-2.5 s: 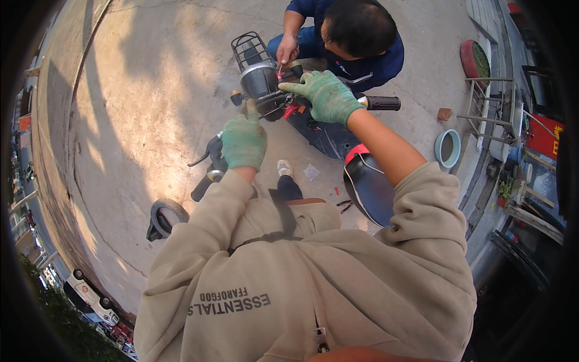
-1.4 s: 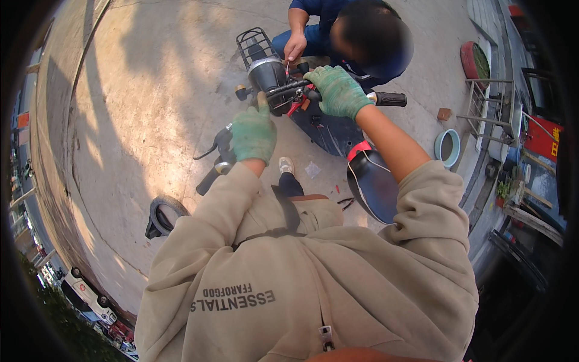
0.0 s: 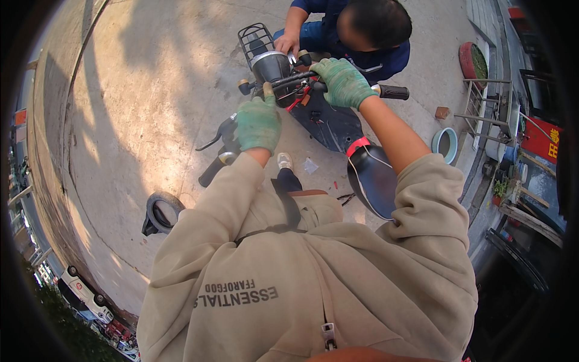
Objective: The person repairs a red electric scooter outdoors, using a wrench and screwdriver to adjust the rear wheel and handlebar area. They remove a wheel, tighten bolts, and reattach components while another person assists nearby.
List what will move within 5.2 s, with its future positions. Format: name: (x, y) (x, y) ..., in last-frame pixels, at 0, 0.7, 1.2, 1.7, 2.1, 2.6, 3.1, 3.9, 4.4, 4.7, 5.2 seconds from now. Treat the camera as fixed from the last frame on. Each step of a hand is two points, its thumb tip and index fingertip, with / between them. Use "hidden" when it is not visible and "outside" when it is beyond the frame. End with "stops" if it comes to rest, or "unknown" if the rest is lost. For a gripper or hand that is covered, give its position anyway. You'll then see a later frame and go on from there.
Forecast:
left hand: (273, 114)/(264, 85) (273, 113)/(263, 84) (271, 109)/(265, 86) (271, 110)/(264, 85) (272, 112)/(263, 84) (271, 111)/(262, 82) (271, 108)/(261, 80) (263, 110)/(260, 78) stops
right hand: (320, 85)/(314, 72) (313, 91)/(317, 74) (314, 87)/(314, 69) (315, 87)/(314, 70) (313, 92)/(314, 70) (317, 88)/(314, 69) (321, 86)/(313, 68) (325, 82)/(309, 65) stops

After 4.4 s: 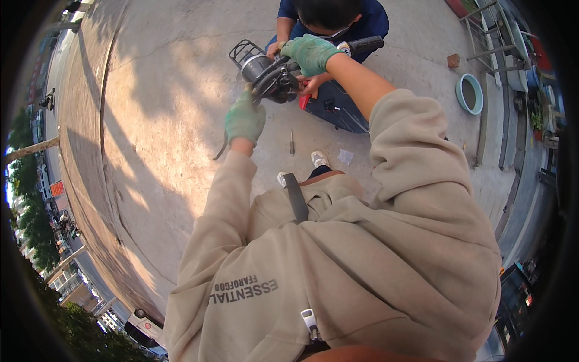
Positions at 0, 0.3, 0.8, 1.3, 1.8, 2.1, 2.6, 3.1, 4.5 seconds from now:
left hand: (260, 107)/(248, 86) (260, 107)/(248, 86) (260, 107)/(249, 87) (259, 107)/(250, 86) (259, 106)/(250, 86) (259, 106)/(250, 86) (260, 103)/(247, 89) (260, 101)/(251, 94) (262, 100)/(255, 95)
right hand: (300, 72)/(284, 56) (304, 74)/(283, 55) (306, 73)/(284, 55) (303, 73)/(283, 56) (304, 71)/(287, 55) (303, 68)/(290, 56) (304, 69)/(287, 56) (301, 64)/(291, 56) (304, 64)/(295, 51)

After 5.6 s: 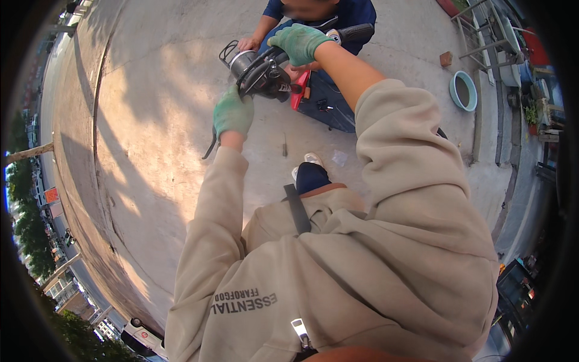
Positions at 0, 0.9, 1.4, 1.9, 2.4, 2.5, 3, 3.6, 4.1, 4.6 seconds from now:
black scooter handlebar: (262, 72) (255, 82) (260, 77) (261, 83) (263, 78) (266, 73) (249, 81) (255, 87) (240, 90) (258, 108)
left hand: (246, 96)/(240, 90) (252, 120)/(245, 107) (261, 123)/(250, 106) (275, 133)/(255, 107) (273, 133)/(255, 108) (271, 133)/(253, 107) (232, 139)/(226, 127) (247, 187)/(228, 165) (230, 222)/(229, 219) (263, 222)/(259, 219)
right hand: (291, 56)/(280, 47) (275, 57)/(263, 53) (285, 88)/(282, 75) (270, 163)/(280, 156) (260, 168)/(274, 158) (259, 169)/(277, 154) (242, 175)/(266, 153) (285, 163)/(286, 157) (273, 113)/(272, 110) (272, 111)/(271, 109)

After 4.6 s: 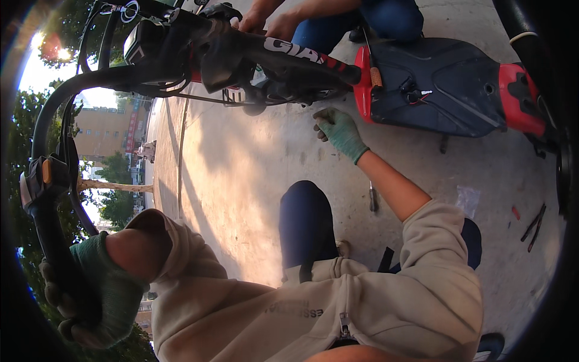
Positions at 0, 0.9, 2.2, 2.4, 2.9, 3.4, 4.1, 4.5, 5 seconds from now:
black scooter handlebar: (131, 63) (132, 59) (96, 159) (87, 162) (111, 93) (132, 56) (126, 41) (125, 45) (122, 66)
black-handled screwdriver: (372, 195) (372, 195) (372, 195) (372, 195) (372, 195) (373, 185) (370, 184) (367, 178) (365, 171)
right hand: (317, 121)/(315, 120) (371, 188)/(374, 186) (387, 193)/(393, 193) (393, 177)/(398, 179) (422, 171)/(429, 170) (361, 192)/(369, 188) (366, 191)/(374, 181) (369, 186)/(369, 182) (361, 176)/(361, 171)

